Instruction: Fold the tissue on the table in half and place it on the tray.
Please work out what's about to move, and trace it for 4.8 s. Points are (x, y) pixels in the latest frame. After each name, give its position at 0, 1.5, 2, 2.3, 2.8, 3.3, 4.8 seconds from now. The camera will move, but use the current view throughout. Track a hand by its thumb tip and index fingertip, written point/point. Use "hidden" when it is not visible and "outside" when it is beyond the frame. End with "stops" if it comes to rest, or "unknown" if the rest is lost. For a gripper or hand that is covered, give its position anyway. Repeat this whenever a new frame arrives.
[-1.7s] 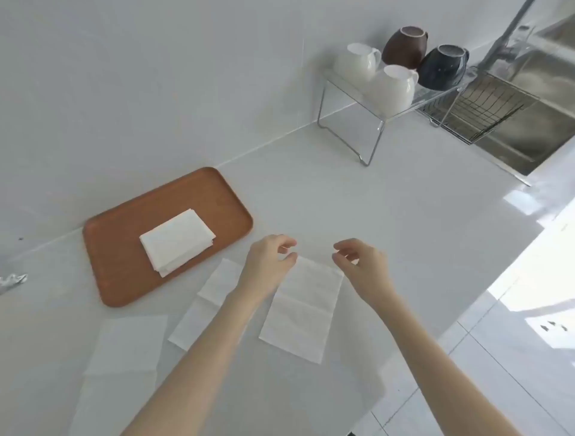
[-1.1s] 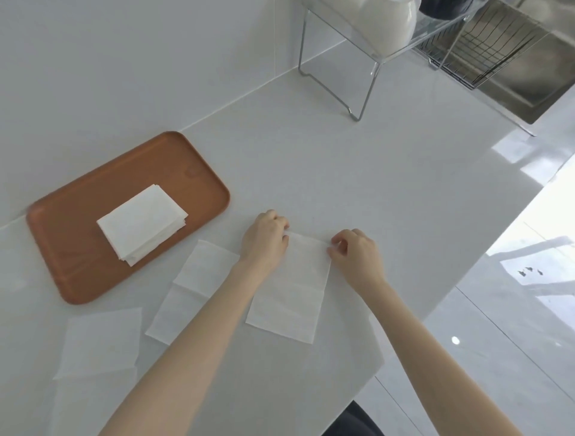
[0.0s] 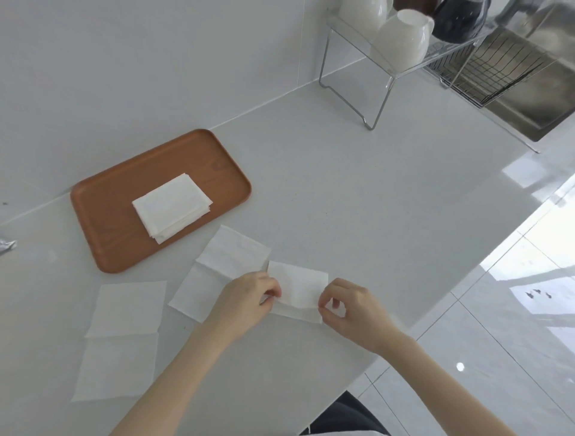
white paper tissue: (297, 289) (217, 215) (162, 199) (173, 205) stops
white paper tissue: (217, 271) (217, 271) (217, 271) (217, 271) (217, 271) (226, 279) (237, 294)
left hand: (269, 295)/(279, 294) (181, 207)/(183, 203) (129, 194)/(125, 186) (139, 205)/(140, 198) (184, 198)/(184, 189) (226, 236)/(226, 222) (211, 297)/(211, 287)
right hand: (323, 308)/(321, 308) (237, 183)/(232, 181) (177, 174)/(169, 169) (186, 180)/(181, 178) (215, 181)/(210, 182) (265, 248)/(268, 244) (267, 268)/(263, 271)

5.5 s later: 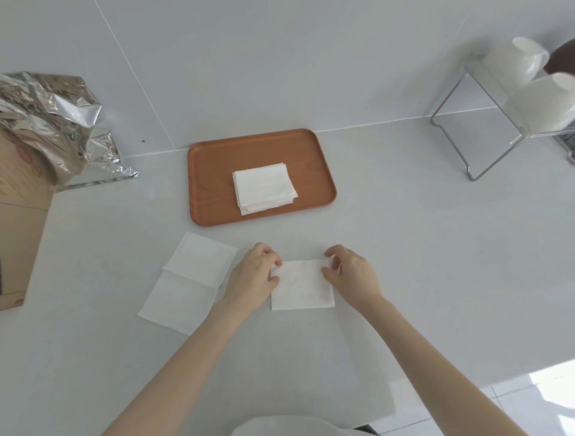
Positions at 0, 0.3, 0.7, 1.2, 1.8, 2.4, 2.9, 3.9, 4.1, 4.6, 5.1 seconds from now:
white paper tissue: (302, 284) (302, 284) (301, 280) (280, 200) (265, 185) stops
white paper tissue: (190, 280) (190, 280) (190, 280) (190, 280) (190, 280) (190, 280) (190, 278) (241, 256) (255, 290) stops
left hand: (276, 275)/(279, 263) (293, 310)/(293, 298) (287, 299)/(285, 299) (250, 182)/(256, 179) (242, 172)/(246, 169) (210, 213)/(213, 211) (185, 242)/(186, 230) (227, 268)/(232, 259) (237, 299)/(245, 288) (233, 283)/(239, 273) (248, 308)/(247, 299)
right hand: (326, 268)/(326, 258) (326, 303)/(323, 298) (328, 297)/(327, 300) (302, 169)/(298, 171) (281, 161)/(277, 166) (241, 207)/(241, 208) (232, 247)/(234, 246) (279, 253)/(266, 250) (286, 273)/(277, 274) (283, 266)/(273, 258) (287, 298)/(282, 293)

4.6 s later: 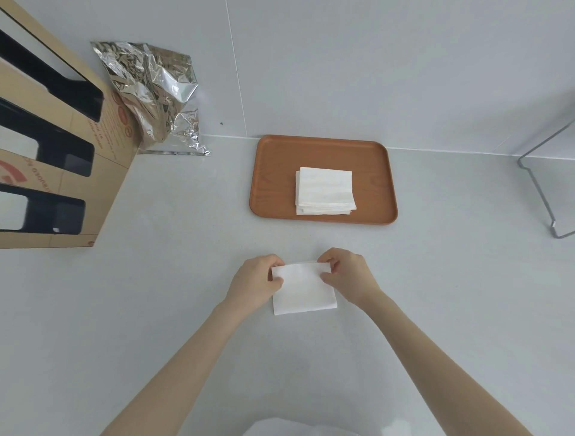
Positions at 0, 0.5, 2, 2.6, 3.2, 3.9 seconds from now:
white paper tissue: (304, 288) (303, 289) (332, 175) (330, 173) (334, 161) (326, 179)
left hand: (277, 279)/(283, 270) (286, 307)/(287, 298) (310, 167)/(312, 168) (306, 165)/(309, 167) (309, 152)/(312, 152) (309, 179)/(306, 169)
right hand: (328, 275)/(320, 264) (326, 308)/(322, 302) (349, 172)/(345, 166) (348, 168)/(343, 165) (351, 159)/(347, 155) (344, 174)/(344, 171)

